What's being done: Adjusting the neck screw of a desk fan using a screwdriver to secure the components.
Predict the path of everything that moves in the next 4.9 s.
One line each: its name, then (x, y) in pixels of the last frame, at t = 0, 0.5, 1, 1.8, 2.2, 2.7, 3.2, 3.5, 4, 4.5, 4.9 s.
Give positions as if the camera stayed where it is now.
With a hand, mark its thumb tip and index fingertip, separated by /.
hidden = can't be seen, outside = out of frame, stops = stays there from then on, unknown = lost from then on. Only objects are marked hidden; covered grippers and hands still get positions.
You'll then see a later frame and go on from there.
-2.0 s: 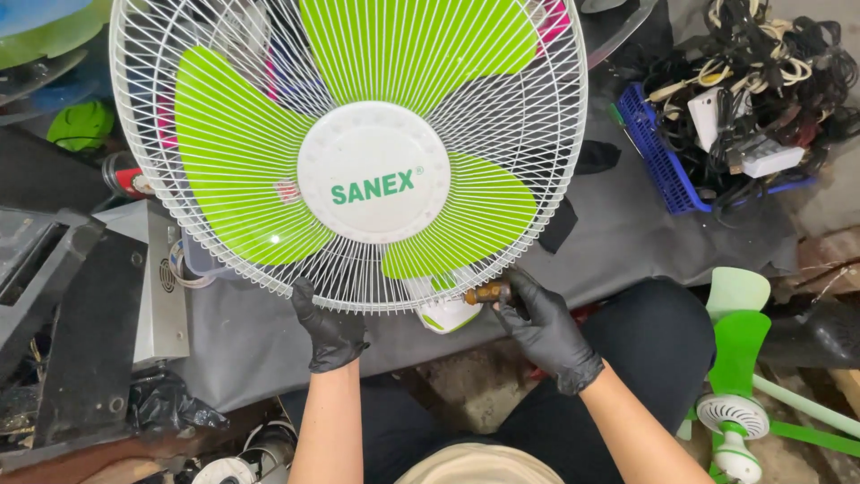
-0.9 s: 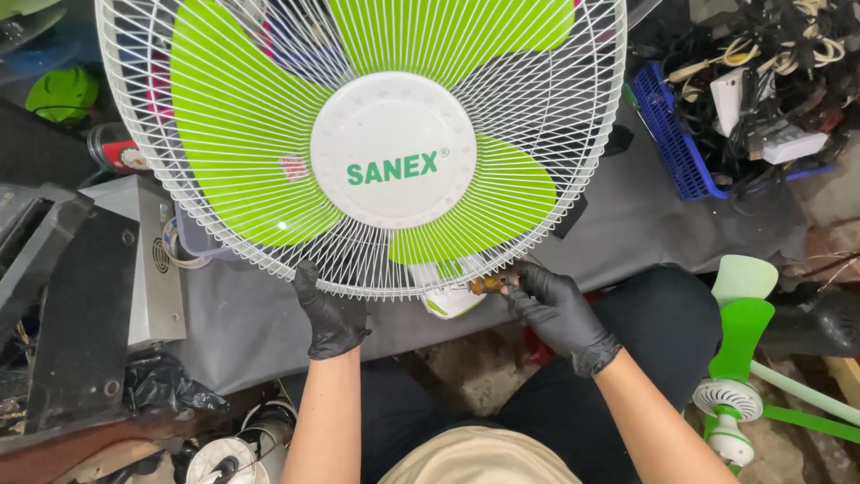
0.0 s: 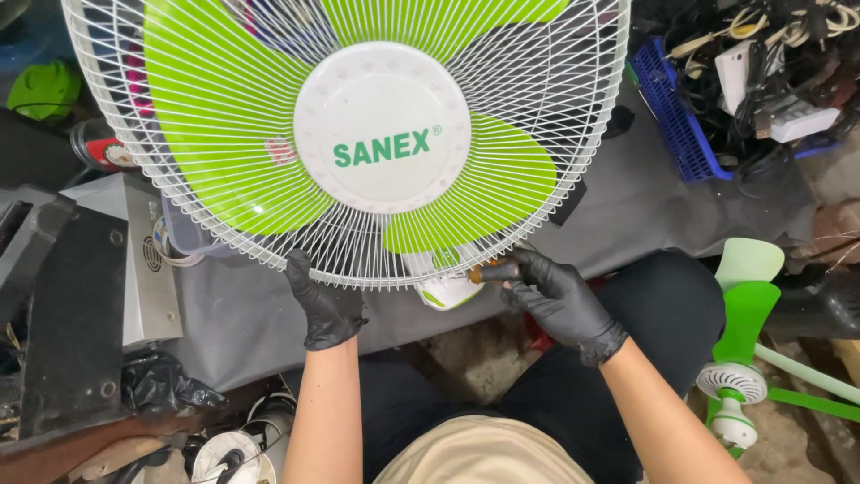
white and green SANEX desk fan: (382, 128) (381, 123) (378, 120) (377, 119) (382, 125) (377, 113) (390, 106) (384, 111) (365, 120) (361, 120) (369, 124)
left hand: (294, 270)/(301, 244) (292, 262)/(300, 235) (290, 262)/(298, 238) (288, 260)/(297, 231) (292, 250)/(304, 222) (293, 258)/(303, 234) (294, 254)/(300, 229) (289, 246)/(295, 211) (288, 253)/(293, 214) (284, 250)/(289, 207) (290, 259)/(293, 224)
right hand: (493, 278)/(484, 254) (508, 271)/(505, 255) (494, 276)/(492, 258) (496, 275)/(493, 247) (493, 280)/(490, 258) (489, 278)/(484, 249) (491, 276)/(491, 252) (497, 266)/(487, 260) (502, 265)/(492, 265) (500, 265)/(493, 255) (497, 269)/(492, 256)

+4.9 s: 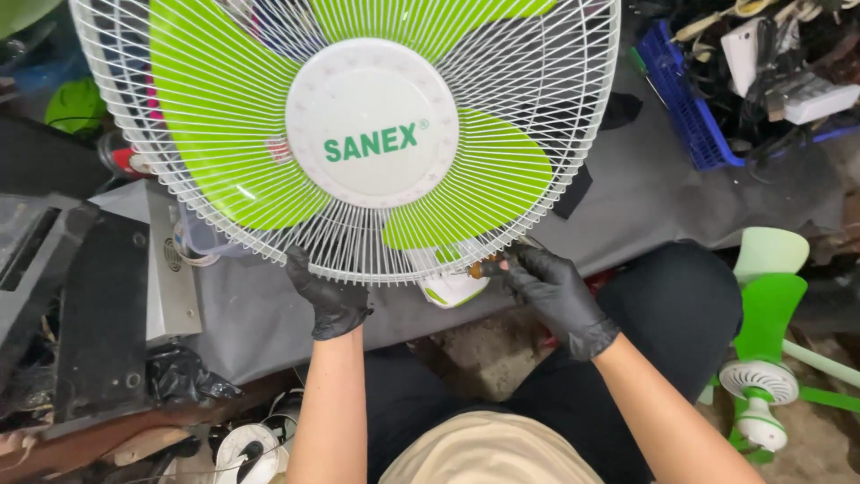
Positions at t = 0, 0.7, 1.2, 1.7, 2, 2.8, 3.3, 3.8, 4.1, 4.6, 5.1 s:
white and green SANEX desk fan: (372, 124) (364, 126) (370, 129) (372, 129) (367, 125) (377, 131) (372, 131) (384, 135) (388, 139) (376, 135) (370, 111)
left hand: (299, 255)/(302, 222) (304, 235)/(300, 206) (297, 268)/(300, 235) (297, 254)/(296, 218) (300, 255)/(300, 223) (297, 265)/(305, 233) (295, 252)/(300, 211) (306, 263)/(307, 229) (300, 259)/(306, 221) (294, 264)/(304, 225) (306, 269)/(313, 238)
right hand: (498, 263)/(493, 250) (495, 267)/(490, 244) (500, 249)/(493, 262) (501, 250)/(492, 254) (506, 260)/(496, 244) (500, 268)/(495, 259) (500, 265)/(496, 261) (499, 269)/(489, 257) (495, 277)/(485, 268) (495, 276)/(487, 254) (512, 264)/(509, 236)

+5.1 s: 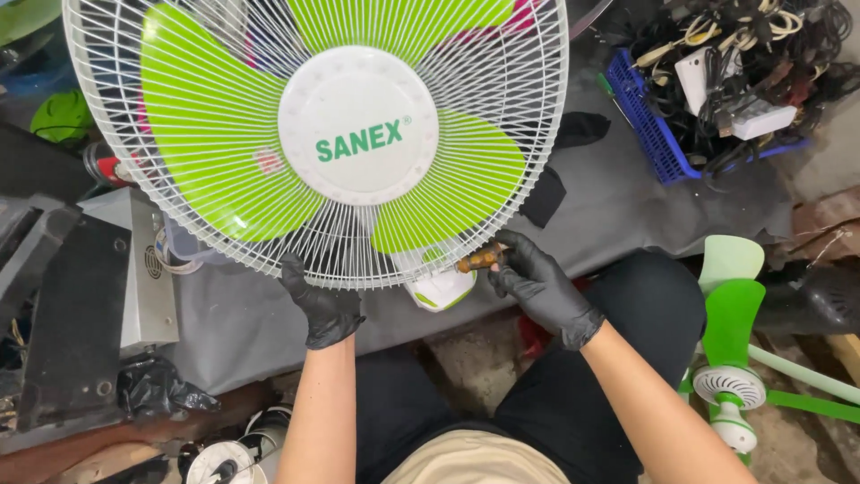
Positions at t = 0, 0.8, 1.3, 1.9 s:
white and green SANEX desk fan: (357, 126) (380, 91) (344, 127) (312, 130)
screwdriver with amber and black handle: (474, 261) (476, 263) (478, 281) hidden
left hand: (292, 277)/(300, 247) (300, 253)/(288, 235) (291, 265)/(293, 234) (277, 267)/(275, 226)
right hand: (491, 266)/(488, 240) (487, 258)/(479, 244) (493, 277)/(490, 268) (547, 169)/(541, 156)

